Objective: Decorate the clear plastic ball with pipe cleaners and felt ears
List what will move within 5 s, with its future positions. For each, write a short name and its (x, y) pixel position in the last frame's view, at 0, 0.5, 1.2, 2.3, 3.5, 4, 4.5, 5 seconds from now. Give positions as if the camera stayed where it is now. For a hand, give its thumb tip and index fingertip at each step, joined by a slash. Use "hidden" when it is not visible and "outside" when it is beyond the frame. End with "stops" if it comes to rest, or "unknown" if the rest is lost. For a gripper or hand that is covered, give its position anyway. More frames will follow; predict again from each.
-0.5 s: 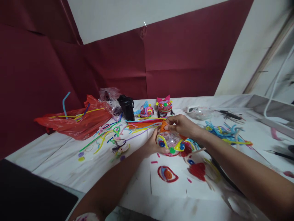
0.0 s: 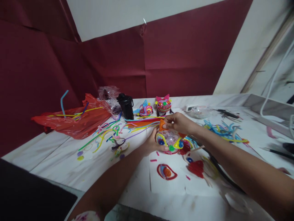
clear plastic ball with pipe-cleaner eyes: (169, 141) (168, 141) (168, 140) (168, 140) (168, 139) (166, 136) stops
orange triangular ear: (162, 124) (161, 125) (159, 124) (159, 126) (157, 125) (156, 124) stops
orange triangular ear: (182, 135) hidden hidden hidden hidden (180, 125) (179, 123) hidden
left hand: (170, 150)/(164, 124) (170, 149)/(164, 125) (171, 149)/(163, 125) (171, 148)/(163, 127) (170, 148)/(163, 127) (166, 145)/(160, 126) (165, 143)/(158, 127) (168, 148)/(160, 124)
right hand: (163, 127)/(165, 128) (163, 127)/(164, 128) (162, 125)/(162, 127) (160, 128)/(160, 129) (155, 126)/(163, 128) (172, 110)/(174, 115) (177, 127)/(176, 122) (159, 122)/(160, 124)

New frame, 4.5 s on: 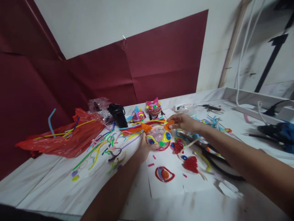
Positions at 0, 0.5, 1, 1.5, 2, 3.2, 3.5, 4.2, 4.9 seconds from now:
clear plastic ball with pipe-cleaner eyes: (158, 138) (159, 140) (161, 142) (161, 144) (161, 143) (161, 139) stops
orange triangular ear: (169, 125) hidden hidden hidden hidden (172, 126) (172, 128) (171, 128) (179, 130)
left hand: (159, 146)/(151, 131) (162, 150)/(153, 128) (163, 149)/(155, 130) (163, 150)/(156, 131) (164, 150)/(156, 130) (163, 148)/(155, 131) stops
right hand: (168, 129)/(167, 124) (150, 127)/(152, 128) (152, 131)/(154, 132) (152, 131)/(154, 133) (152, 132)/(153, 132) (172, 125)/(173, 127) (170, 131)/(171, 129) (172, 131)/(169, 132) (173, 128)/(174, 131)

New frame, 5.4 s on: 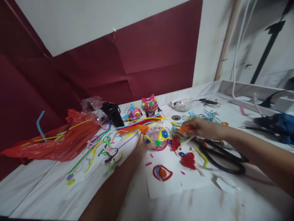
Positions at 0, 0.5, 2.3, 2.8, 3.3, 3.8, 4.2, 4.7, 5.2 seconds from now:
orange triangular ear: (143, 129) (141, 129) (139, 135) (139, 134) (139, 134) (139, 134) (141, 131) (144, 125) (143, 125)
orange triangular ear: (183, 130) (186, 172) (187, 178) stops
left hand: (156, 146)/(149, 130) (155, 143)/(147, 128) (144, 132)/(151, 131) (144, 131)/(151, 130) (144, 131)/(150, 131) (143, 131)/(149, 130) (143, 130)/(152, 129) (147, 137)/(149, 126) (153, 139)/(146, 129)
right hand: (182, 135)/(186, 136) (188, 177)/(181, 174) (153, 152)/(154, 130) (154, 151)/(155, 129) (155, 150)/(155, 129) (154, 150)/(155, 128) (154, 148)/(156, 125) (152, 143)/(160, 122) (151, 145)/(160, 125)

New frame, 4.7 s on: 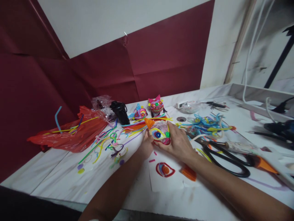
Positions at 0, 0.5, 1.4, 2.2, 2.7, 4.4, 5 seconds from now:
clear plastic ball with pipe-cleaner eyes: (160, 134) (159, 134) (162, 139) (162, 140) (162, 139) (161, 137) (160, 136)
left hand: (152, 134)/(154, 125) (158, 137)/(151, 127) (160, 142)/(156, 130) (161, 142)/(158, 129) (160, 141)/(157, 131) (157, 140)/(157, 129) (156, 138)/(156, 126)
right hand: (157, 140)/(165, 121) (156, 142)/(164, 124) (151, 126)/(155, 129) (151, 128)/(154, 128) (153, 124)/(156, 125) (168, 116)/(173, 121) (177, 131)/(178, 133)

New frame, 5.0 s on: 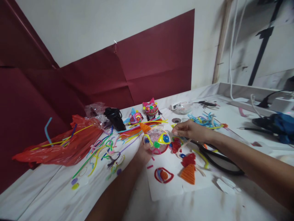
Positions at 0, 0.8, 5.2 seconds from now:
right hand: (172, 134)/(173, 136) (189, 136)/(187, 138) unknown

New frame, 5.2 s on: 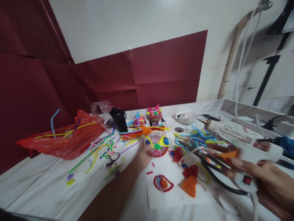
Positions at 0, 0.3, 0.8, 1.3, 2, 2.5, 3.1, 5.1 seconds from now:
white hot glue gun with orange trigger: hidden (212, 141) (202, 136) (201, 136) (206, 138) (210, 141) (209, 139) (262, 167)
left hand: (152, 145)/(152, 133) (153, 147)/(154, 134) (153, 149)/(156, 135) (155, 152)/(157, 135) (154, 152)/(155, 136) (152, 150)/(153, 137) (153, 151)/(156, 139) (149, 147)/(151, 138)

